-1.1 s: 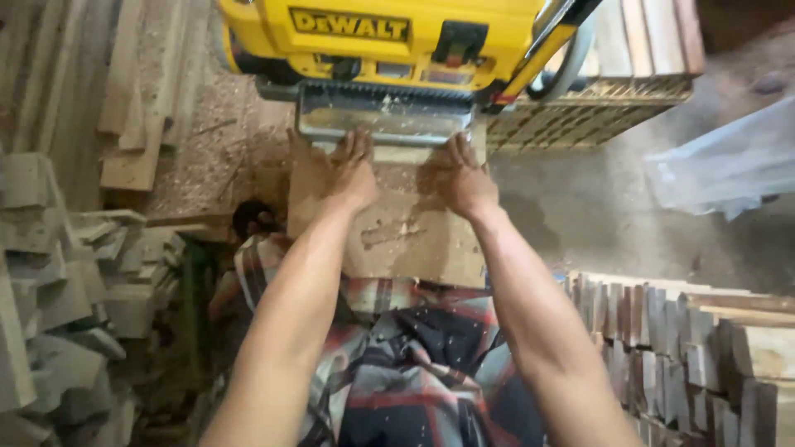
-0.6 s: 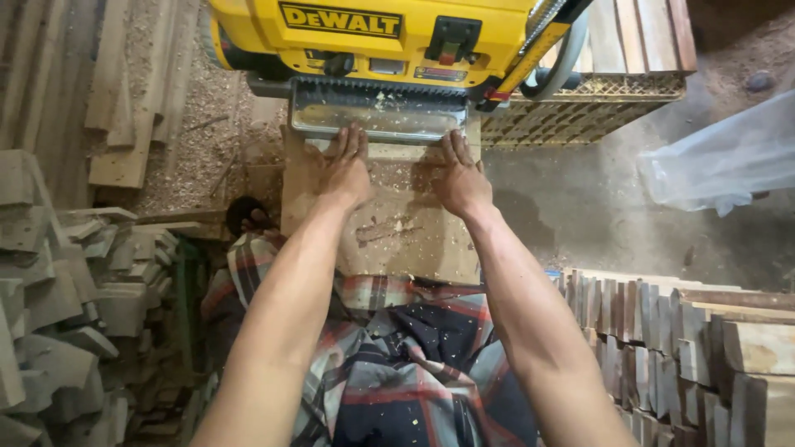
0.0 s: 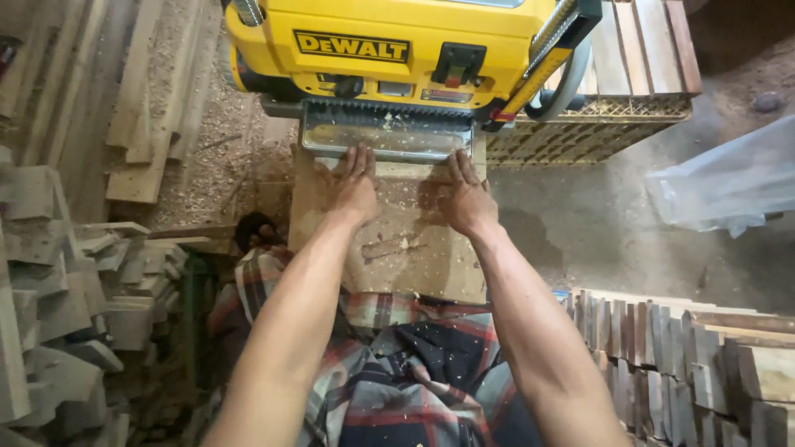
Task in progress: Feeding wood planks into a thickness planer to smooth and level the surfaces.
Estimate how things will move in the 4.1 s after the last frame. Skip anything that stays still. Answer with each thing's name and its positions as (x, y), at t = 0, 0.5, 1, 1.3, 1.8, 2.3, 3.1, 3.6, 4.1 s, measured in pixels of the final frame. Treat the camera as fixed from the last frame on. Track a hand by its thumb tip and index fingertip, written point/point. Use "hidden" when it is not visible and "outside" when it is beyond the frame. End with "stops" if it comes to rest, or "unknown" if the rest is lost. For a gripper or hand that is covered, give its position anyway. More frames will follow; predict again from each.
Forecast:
brown-grained wood plank: (778, 426) (778, 426) (778, 426) (778, 426) outside outside (685, 331) (459, 222) (418, 203)
left hand: (377, 187)/(368, 150) (378, 185)/(372, 153) (384, 198)/(370, 154) (456, 219)/(435, 177) (791, 440)/(780, 390) outside (643, 399)/(626, 352) (450, 313)/(422, 282) (411, 289)/(387, 257)
right hand: (442, 201)/(454, 155) (444, 201)/(455, 156) (444, 203)/(456, 159) (505, 241)/(527, 205) outside outside (673, 433)/(730, 409) (471, 308)/(480, 267) (427, 278)/(439, 251)

